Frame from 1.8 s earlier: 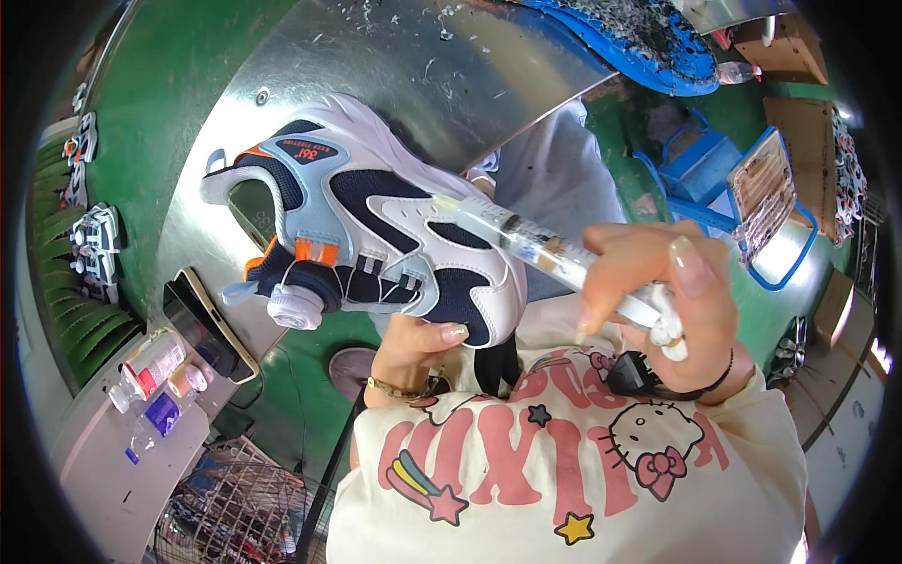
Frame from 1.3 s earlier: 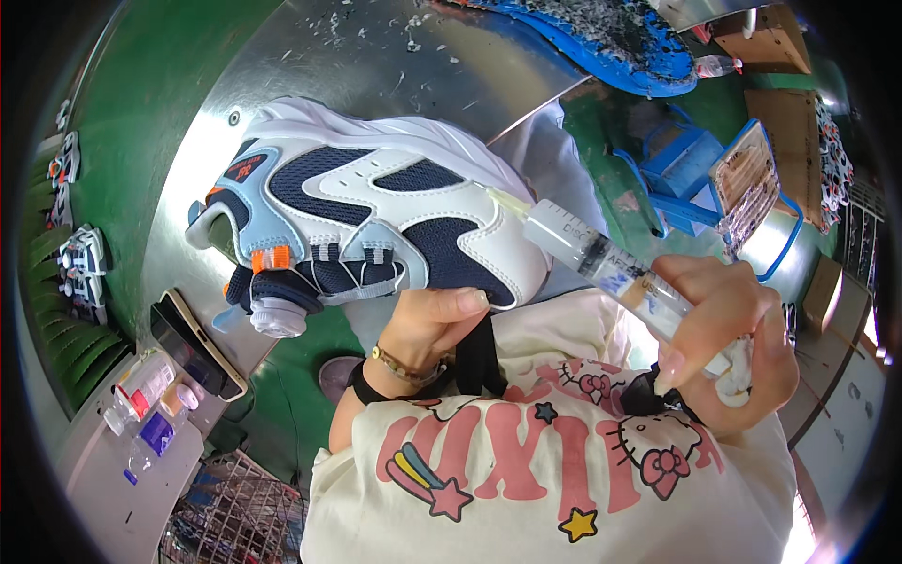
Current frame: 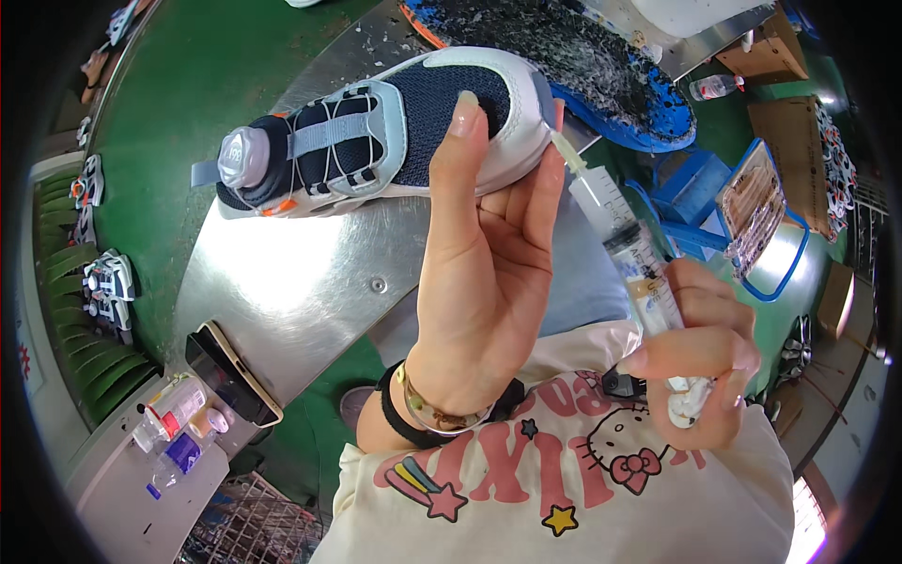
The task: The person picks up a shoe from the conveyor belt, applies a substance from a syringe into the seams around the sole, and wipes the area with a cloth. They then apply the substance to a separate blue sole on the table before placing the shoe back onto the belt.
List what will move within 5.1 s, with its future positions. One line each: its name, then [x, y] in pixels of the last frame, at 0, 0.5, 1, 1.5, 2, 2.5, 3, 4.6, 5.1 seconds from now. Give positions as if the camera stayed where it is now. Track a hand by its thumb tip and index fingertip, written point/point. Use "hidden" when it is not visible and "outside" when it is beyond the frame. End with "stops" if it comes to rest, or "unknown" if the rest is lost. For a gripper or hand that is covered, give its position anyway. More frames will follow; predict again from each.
clear plastic syringe: [637, 261] [714, 220] [649, 138] [665, 156] [646, 128] [669, 199] [593, 345] [489, 252] [506, 269]
navy and white sneaker: [381, 138] [205, 160] [109, 250] stops
navy and white sneaker: hidden outside outside outside [337, 308] [328, 321] [268, 361] [288, 230] [289, 240]
left hand: [463, 110]/[505, 102] [229, 133]/[252, 123] [237, 52]/[276, 58] [243, 28]/[272, 20] [274, 399]/[263, 376] [273, 282]/[206, 194] [372, 348]/[235, 155] [124, 152]/[180, 93] [149, 152]/[177, 123]
right hand: [727, 374]/[646, 358] [783, 351]/[712, 313] [719, 194]/[666, 185] [730, 183]/[668, 197] [688, 144]/[638, 157] [778, 263]/[665, 274] [840, 439]/[641, 478] [620, 233]/[546, 300] [624, 260]/[560, 317]

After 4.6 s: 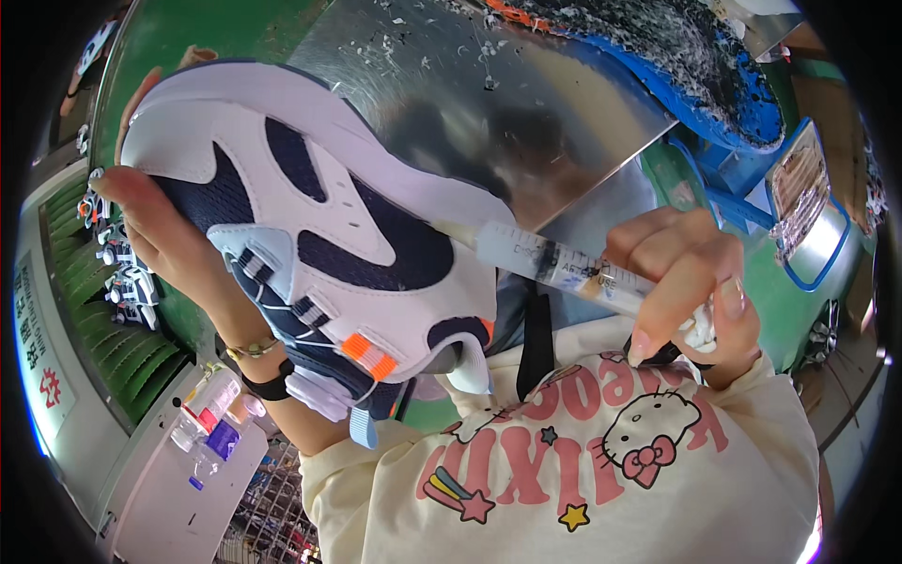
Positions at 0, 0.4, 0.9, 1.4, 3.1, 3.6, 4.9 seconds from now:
clear plastic syringe: [581, 275] [595, 291] [583, 255] [542, 282] [610, 375] [694, 376] [692, 350]
navy and white sneaker: [317, 233] [317, 231] [334, 208] [341, 261] [426, 279] [448, 273] [364, 194]
left hand: [93, 186]/[159, 87] [133, 164]/[167, 116] [188, 179]/[237, 163] [275, 357]/[283, 330] [501, 392]/[496, 295] [553, 351]/[544, 236] [492, 142]/[574, 101]
right hand: [737, 285]/[639, 336] [728, 304]/[647, 350] [685, 259]/[612, 306] [615, 287]/[565, 327] [703, 399]/[645, 421] [788, 428]/[710, 442] [721, 470]/[672, 429]

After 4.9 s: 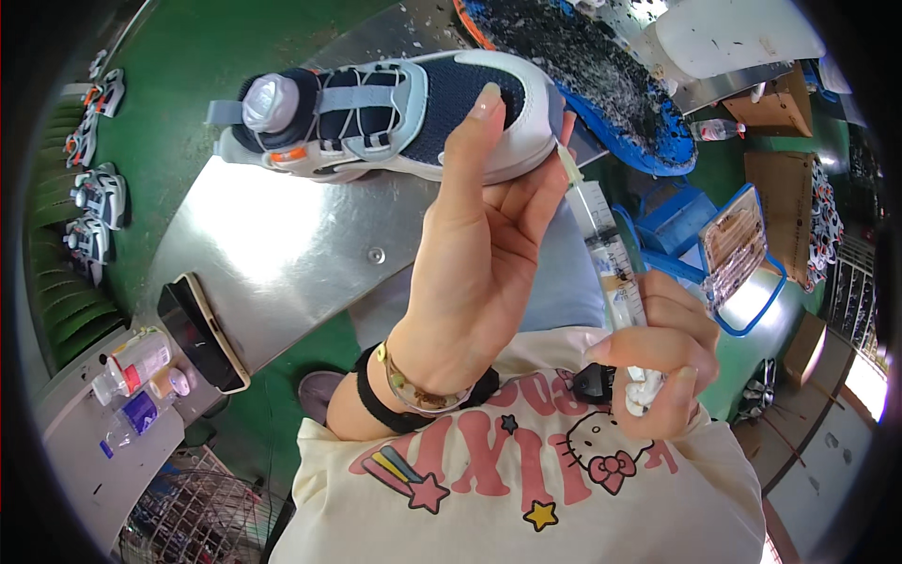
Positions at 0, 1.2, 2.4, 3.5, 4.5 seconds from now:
clear plastic syringe: [612, 265] [659, 165] [656, 171] [558, 245] [534, 292]
navy and white sneaker: [395, 120] [107, 170] stops
navy and white sneaker: hidden outside [311, 271] [401, 260] [361, 250]
left hand: [483, 100]/[530, 105] outside [177, 240]/[183, 165] [342, 215]/[297, 101] [220, 154]/[245, 102]
right hand: [664, 374]/[608, 342] [723, 207]/[675, 209] [696, 170]/[647, 194] [742, 270]/[620, 342] [626, 293]/[572, 336]

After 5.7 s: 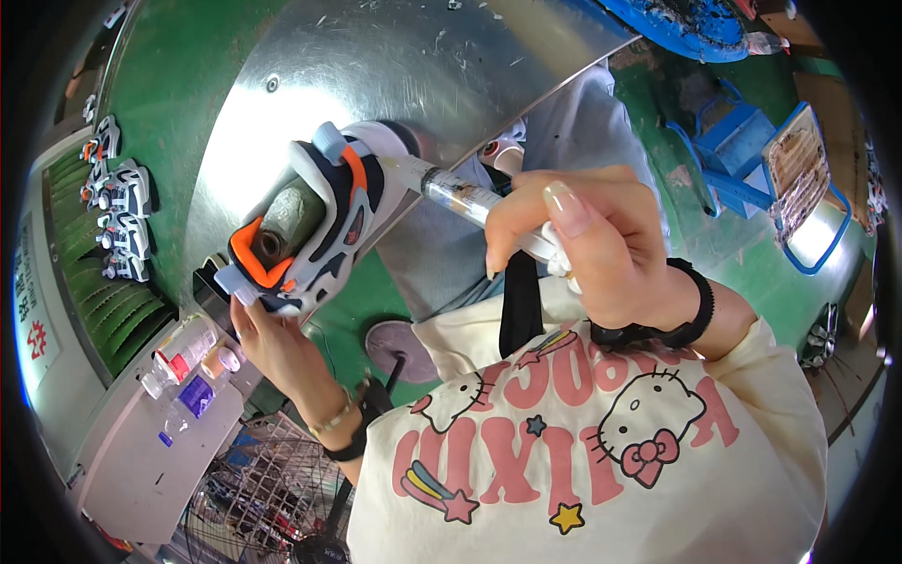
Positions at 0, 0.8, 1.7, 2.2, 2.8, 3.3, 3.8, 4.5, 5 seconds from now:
clear plastic syringe: [476, 204] [485, 212] [598, 270] [688, 256] [676, 192] [632, 181] [658, 176] [575, 92] outside
navy and white sneaker: [321, 219] [370, 248] [385, 220] [381, 169] [362, 135] [305, 102] [246, 118] [269, 167] [246, 113]
left hand: [249, 294]/[246, 281] [411, 366]/[396, 282] [474, 316]/[476, 222] [486, 208]/[484, 102] [484, 127]/[455, 43] [384, 79]/[426, 45] [285, 108]/[360, 46] [323, 201]/[392, 132] [315, 106]/[379, 52]
right hand: [545, 205]/[513, 256] [583, 188]/[525, 265] [745, 288]/[646, 347] [814, 367]/[707, 394] [843, 419]/[692, 385] [816, 353]/[653, 353] [773, 468]/[637, 359] [471, 416]/[401, 195] [509, 245]/[481, 25]

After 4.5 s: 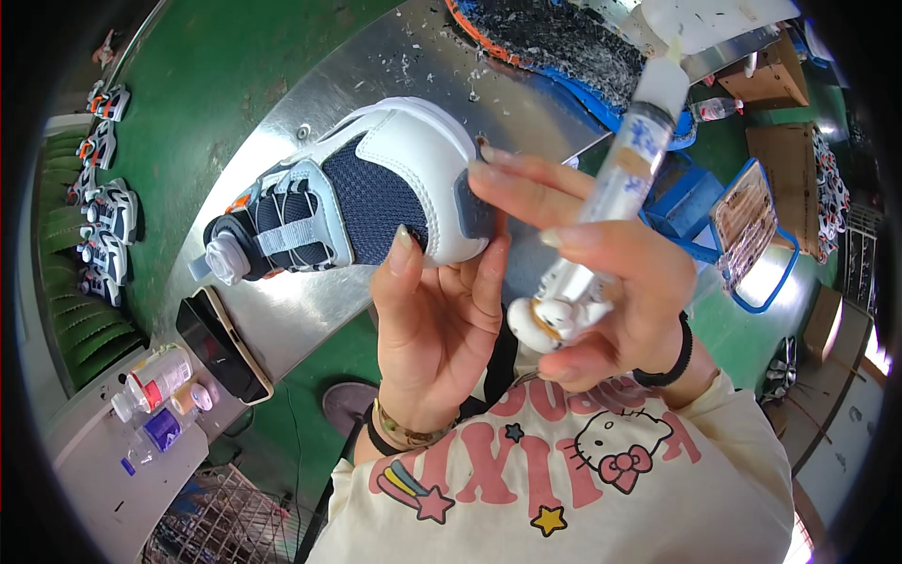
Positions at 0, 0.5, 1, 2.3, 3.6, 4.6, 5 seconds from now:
clear plastic syringe: [617, 190] [603, 88] [570, 59] [679, 127] [582, 279] [449, 231] [465, 270]
navy and white sneaker: [352, 197] [338, 152] [122, 211] [129, 229] stops
navy and white sneaker: hidden hidden outside hidden [314, 296] [282, 232] [288, 250]
left hand: [391, 237]/[451, 192] [407, 157]/[449, 126] [115, 260]/[128, 253] outside [367, 281]/[265, 132] [129, 222]/[179, 144] [135, 219]/[184, 149]
right hand: [535, 392]/[538, 230] [569, 268]/[564, 140] [664, 156]/[587, 117] [727, 161]/[674, 166] unknown

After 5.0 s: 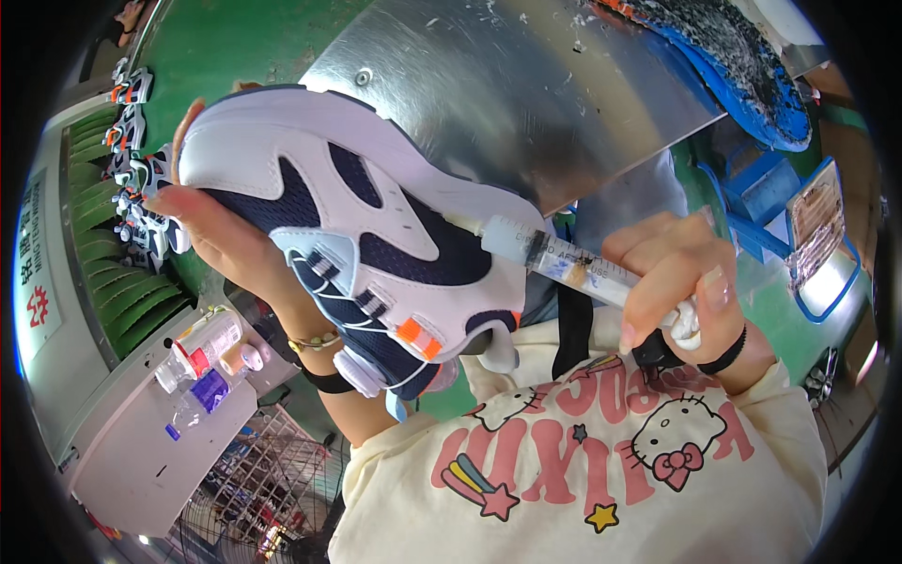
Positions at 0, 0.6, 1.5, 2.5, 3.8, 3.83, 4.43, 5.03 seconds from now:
clear plastic syringe: [581, 269] [615, 280] [556, 246] [619, 276] [731, 313] [733, 313] [712, 280] [735, 248]
navy and white sneaker: [359, 233] [380, 220] [375, 250] [450, 263] [497, 217] [498, 217] [453, 153] [340, 80]
left hand: [160, 199]/[219, 106] [206, 188]/[267, 140] [316, 345]/[330, 319] [486, 379]/[482, 292] [592, 251]/[585, 150] [592, 243]/[584, 144] [550, 125]/[581, 120] [500, 67]/[528, 65]
right hand: [698, 271]/[633, 322] [714, 292]/[657, 333] [617, 236]/[575, 284] [717, 245]/[634, 303] [818, 402]/[743, 410] [826, 406]/[740, 413] [783, 390]/[706, 371] [797, 367]/[718, 323]

